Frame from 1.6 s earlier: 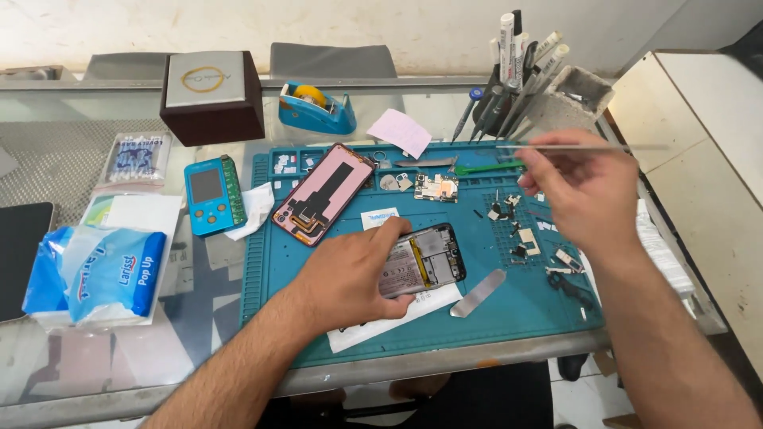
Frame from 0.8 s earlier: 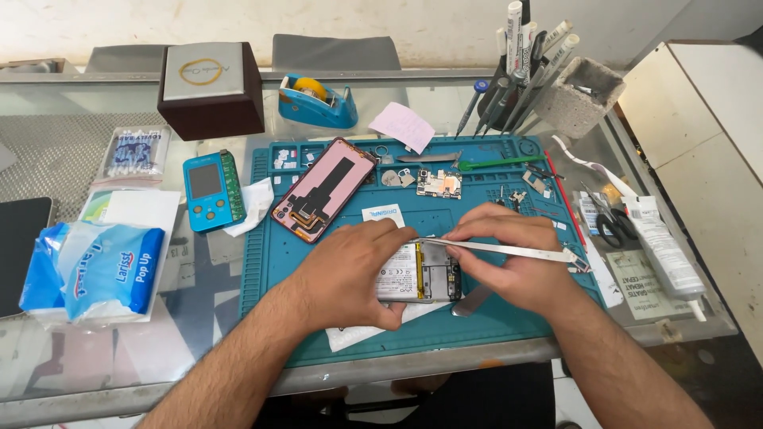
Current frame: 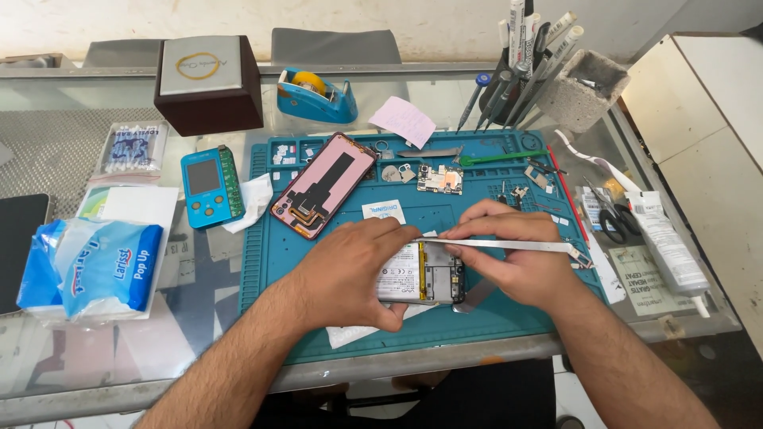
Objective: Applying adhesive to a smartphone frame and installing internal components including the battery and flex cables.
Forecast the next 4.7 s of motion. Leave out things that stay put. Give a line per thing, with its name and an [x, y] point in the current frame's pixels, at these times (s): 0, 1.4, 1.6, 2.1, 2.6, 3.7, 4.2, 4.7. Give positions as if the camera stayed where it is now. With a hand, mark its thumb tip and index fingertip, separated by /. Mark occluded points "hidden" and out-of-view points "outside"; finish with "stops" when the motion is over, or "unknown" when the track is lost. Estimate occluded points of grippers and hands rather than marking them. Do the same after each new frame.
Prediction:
metal tweezers: [496, 244] [485, 241] [485, 241] [488, 241] [491, 236] [494, 138] [505, 141] [505, 141]
smartphone frame with battery: [403, 273] [399, 276] [399, 275] [399, 275] [399, 273] [386, 283] stops
small white glue cap: [701, 306] [701, 306] [701, 306] [701, 306] [701, 306] [701, 306] [701, 306] [697, 291]
left hand: [403, 310]/[418, 234] [394, 310]/[413, 237] [394, 311]/[411, 238] [393, 310]/[412, 237] [394, 311]/[410, 238] [383, 264]/[379, 235] [363, 231]/[362, 223] [374, 232]/[363, 220]
right hand: [451, 245]/[449, 237] [449, 248]/[441, 238] [448, 250]/[441, 242] [449, 249]/[442, 241] [453, 242]/[446, 232] [519, 149]/[526, 137] [394, 223]/[383, 212] [596, 180]/[609, 164]

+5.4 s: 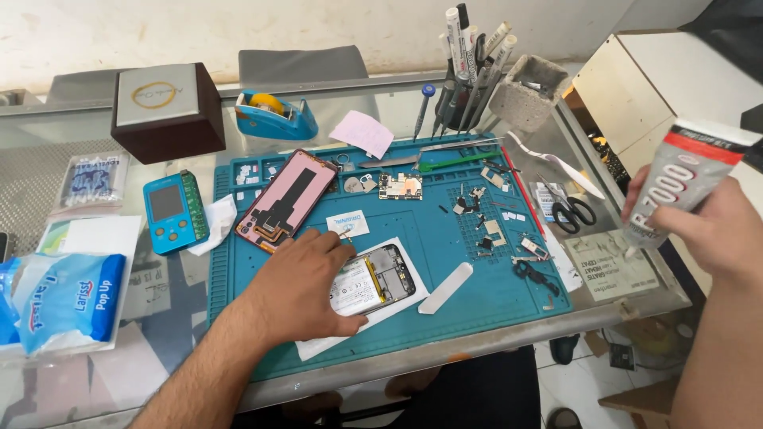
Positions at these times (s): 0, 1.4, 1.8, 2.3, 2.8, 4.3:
B-7000 glue tube: [682, 181] [441, 328] [450, 324] [579, 178] [595, 163] [487, 67]
flat metal pry tool: [446, 288] hidden hidden hidden [571, 123] [569, 187]
left hand: [366, 324]/[354, 253] [364, 325]/[354, 252] [365, 326]/[355, 253] [367, 334]/[368, 253] stops
right hand: [644, 219]/[629, 193] [451, 303]/[441, 302] [450, 293]/[441, 292] [594, 202]/[598, 188] [568, 176]/[575, 158] [551, 69]/[534, 67]

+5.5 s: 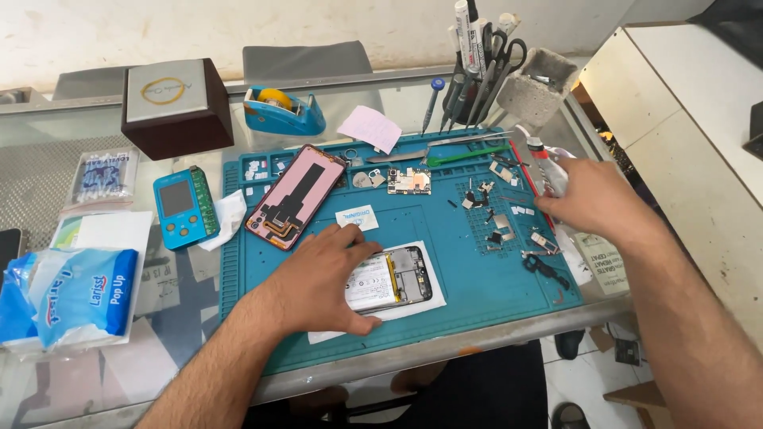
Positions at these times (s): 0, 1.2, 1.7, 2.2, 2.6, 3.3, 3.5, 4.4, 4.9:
B-7000 glue tube: [556, 169] [654, 27] [563, 20] [560, 121] [480, 180] [453, 203] [449, 206] [447, 200] [467, 193]
small white glue cap: hidden hidden hidden [456, 201] [389, 227] [369, 233] [365, 232] [361, 212] hidden
thin red brush: [532, 182] [591, 36] [509, 49] stops
left hand: [377, 329]/[380, 249] [376, 329]/[381, 250] [375, 329]/[380, 250] [388, 284]/[380, 240] [386, 251]/[382, 223] [350, 227]/[368, 248] [348, 222]/[361, 255] [355, 213]/[364, 245] [329, 200]/[319, 242]
right hand: [538, 201]/[551, 178] [574, 53]/[621, 33] [511, 38]/[530, 37] [522, 118]/[520, 111] [460, 171]/[446, 170] [451, 196]/[432, 185] [448, 199]/[429, 186] [443, 203]/[428, 177] [461, 194]/[446, 169]

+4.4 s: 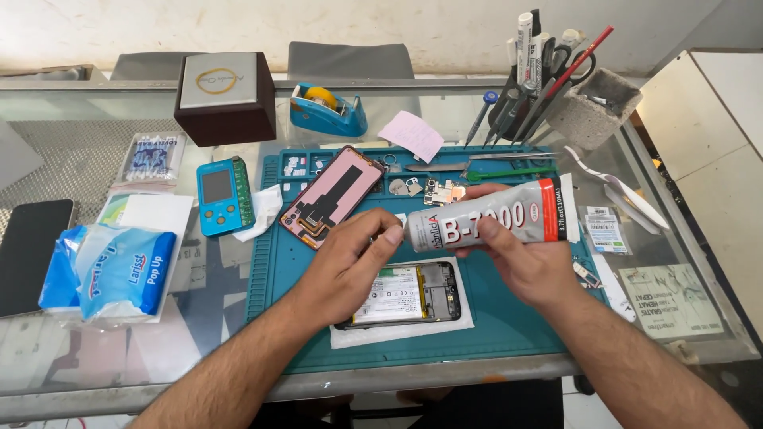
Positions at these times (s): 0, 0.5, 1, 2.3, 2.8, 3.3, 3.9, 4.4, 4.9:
B-7000 glue tube: [489, 219] [511, 214] [519, 198] [498, 216] [505, 214] [517, 202] [535, 183] [519, 235] [511, 234]
small white glue cap: [399, 223] hidden hidden [282, 262] stops
left hand: [394, 223]/[398, 257] [367, 206]/[353, 248] [377, 212]/[386, 225] [389, 260]/[396, 248] [326, 238]/[343, 247] [247, 310]/[239, 291] [403, 338]/[382, 258] [401, 334]/[385, 264] [405, 329]/[422, 268]
right hand: [485, 222]/[471, 192] [506, 215]/[490, 187] [524, 197]/[500, 178] [493, 219]/[471, 198] [501, 214]/[481, 194] [515, 202]/[496, 184] [507, 196]/[498, 181] [486, 248]/[471, 232] [481, 239]/[467, 230]

